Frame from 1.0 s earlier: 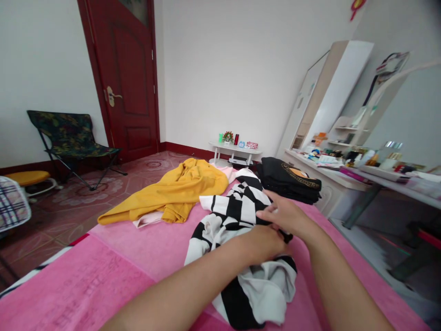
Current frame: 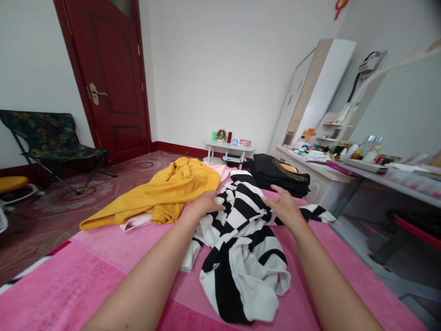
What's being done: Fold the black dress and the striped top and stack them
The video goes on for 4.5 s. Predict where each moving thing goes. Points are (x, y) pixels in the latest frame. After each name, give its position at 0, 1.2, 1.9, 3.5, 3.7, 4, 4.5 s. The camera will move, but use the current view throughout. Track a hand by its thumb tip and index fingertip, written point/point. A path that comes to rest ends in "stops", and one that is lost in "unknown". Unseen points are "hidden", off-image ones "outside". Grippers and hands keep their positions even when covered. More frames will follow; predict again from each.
black and white striped top: (243, 234) (242, 217) (243, 232) (255, 255) (258, 257) (247, 250) (246, 250)
left hand: (223, 206)/(219, 196) (182, 151)/(182, 142) (234, 205)/(232, 192) unknown
right hand: (264, 198)/(270, 186) (306, 176)/(312, 178) (265, 213)/(268, 205) outside (325, 275)/(310, 277) (289, 199)/(284, 198) (288, 220)/(283, 209)

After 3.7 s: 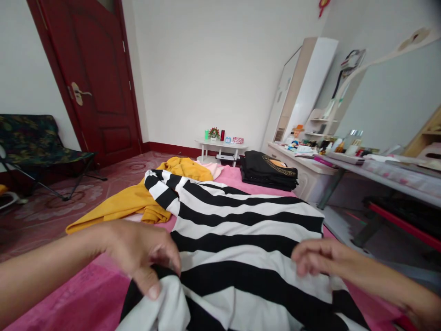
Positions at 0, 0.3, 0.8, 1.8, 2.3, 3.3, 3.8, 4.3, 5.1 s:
black and white striped top: (243, 246) (238, 243) (238, 243) (237, 257) (236, 226) (237, 229) (240, 223) (240, 236) (239, 231)
left hand: (175, 278)/(188, 266) (206, 182)/(206, 183) (204, 198)/(202, 185) (191, 221)/(187, 217) (208, 156)/(204, 155) (158, 280)/(174, 254) unknown
right hand: (303, 258)/(293, 261) (277, 192)/(272, 192) (277, 212)/(272, 203) unknown

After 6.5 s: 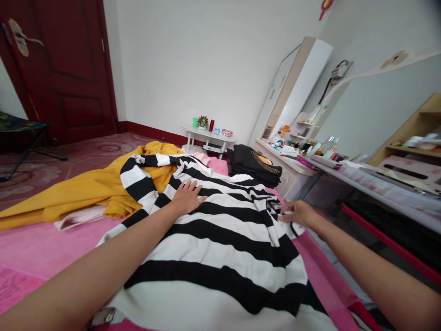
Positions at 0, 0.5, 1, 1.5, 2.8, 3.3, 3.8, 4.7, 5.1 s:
black and white striped top: (220, 239) (223, 236) (222, 231) (219, 230) (209, 237) (215, 238) (221, 238) (217, 224) (216, 217)
right hand: (283, 217)/(285, 215) (289, 194)/(288, 191) (278, 200)/(279, 196) (261, 190)/(262, 182) unknown

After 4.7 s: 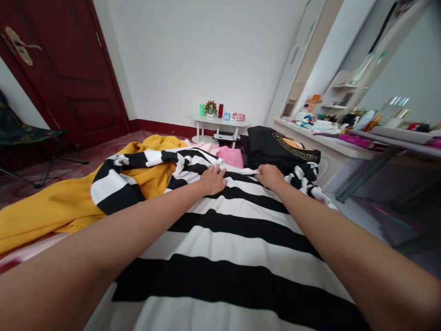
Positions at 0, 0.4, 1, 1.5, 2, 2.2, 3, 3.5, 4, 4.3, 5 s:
black and white striped top: (233, 234) (231, 224) (231, 227) (226, 241) (234, 251) (235, 261) (227, 254) (232, 231) (222, 240) (218, 245) (221, 250)
left hand: (227, 179)/(225, 169) (228, 168)/(223, 157) (233, 169)/(232, 165) (208, 186)/(215, 178) (186, 209)/(196, 199) (187, 223)/(198, 208) (226, 211)/(231, 195) (218, 186)/(217, 182) (203, 215)/(205, 198) (150, 206)/(164, 189) (109, 160)/(101, 163)
right hand: (258, 175)/(257, 172) (260, 168)/(260, 159) (239, 174)/(241, 169) (250, 188)/(250, 178) (293, 226)/(284, 215) (295, 242)/(287, 221) (245, 211)/(241, 199) (254, 188)/(256, 184) (249, 188)/(251, 182) (248, 194)/(255, 186) (259, 202)/(255, 200)

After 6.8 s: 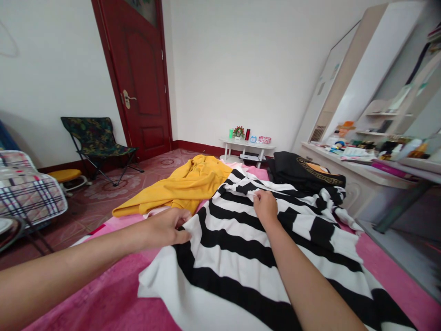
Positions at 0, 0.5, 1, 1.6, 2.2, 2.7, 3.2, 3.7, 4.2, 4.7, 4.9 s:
black and white striped top: (255, 250) (274, 248) (279, 236) (274, 226) (272, 218) (273, 220) (281, 227) (277, 225) (279, 225) (275, 221) (275, 221)
left hand: (192, 238)/(192, 233) (251, 253)/(251, 251) (306, 289)/(289, 296) (263, 206)/(258, 196) (261, 208)/(266, 204) (264, 208)/(265, 199) (263, 209)/(264, 200) (263, 208)/(255, 195) (264, 208)/(261, 195) stops
right hand: (256, 195)/(254, 196) (286, 179)/(289, 177) (286, 196)/(286, 192) (266, 182)/(268, 186) (252, 171)/(254, 171) (249, 176)/(251, 174) (281, 195)/(285, 190) (265, 194)/(262, 195) (260, 189)/(257, 184) (258, 187)/(260, 184) (263, 187)/(266, 188)

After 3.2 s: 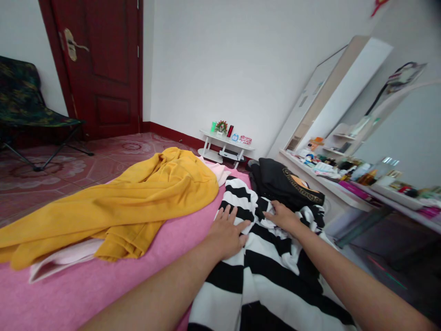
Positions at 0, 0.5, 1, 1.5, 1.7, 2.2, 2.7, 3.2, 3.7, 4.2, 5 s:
black and white striped top: (265, 257) (264, 260) (263, 253) (262, 253) (262, 254) (261, 250) (261, 251) (262, 252) (261, 253) (266, 303) (286, 329)
left hand: (249, 237)/(250, 222) (249, 235)/(239, 214) (250, 235)/(246, 214) (250, 236)/(247, 216) (250, 237)/(249, 217) (250, 236)/(247, 217) (250, 236)/(248, 217) (250, 235)/(247, 217) (250, 235)/(247, 217) (241, 226)/(241, 215) unknown
right hand: (265, 212)/(270, 206) (253, 215)/(248, 216) (243, 202)/(239, 194) (244, 204)/(246, 199) (250, 204)/(253, 205) unknown

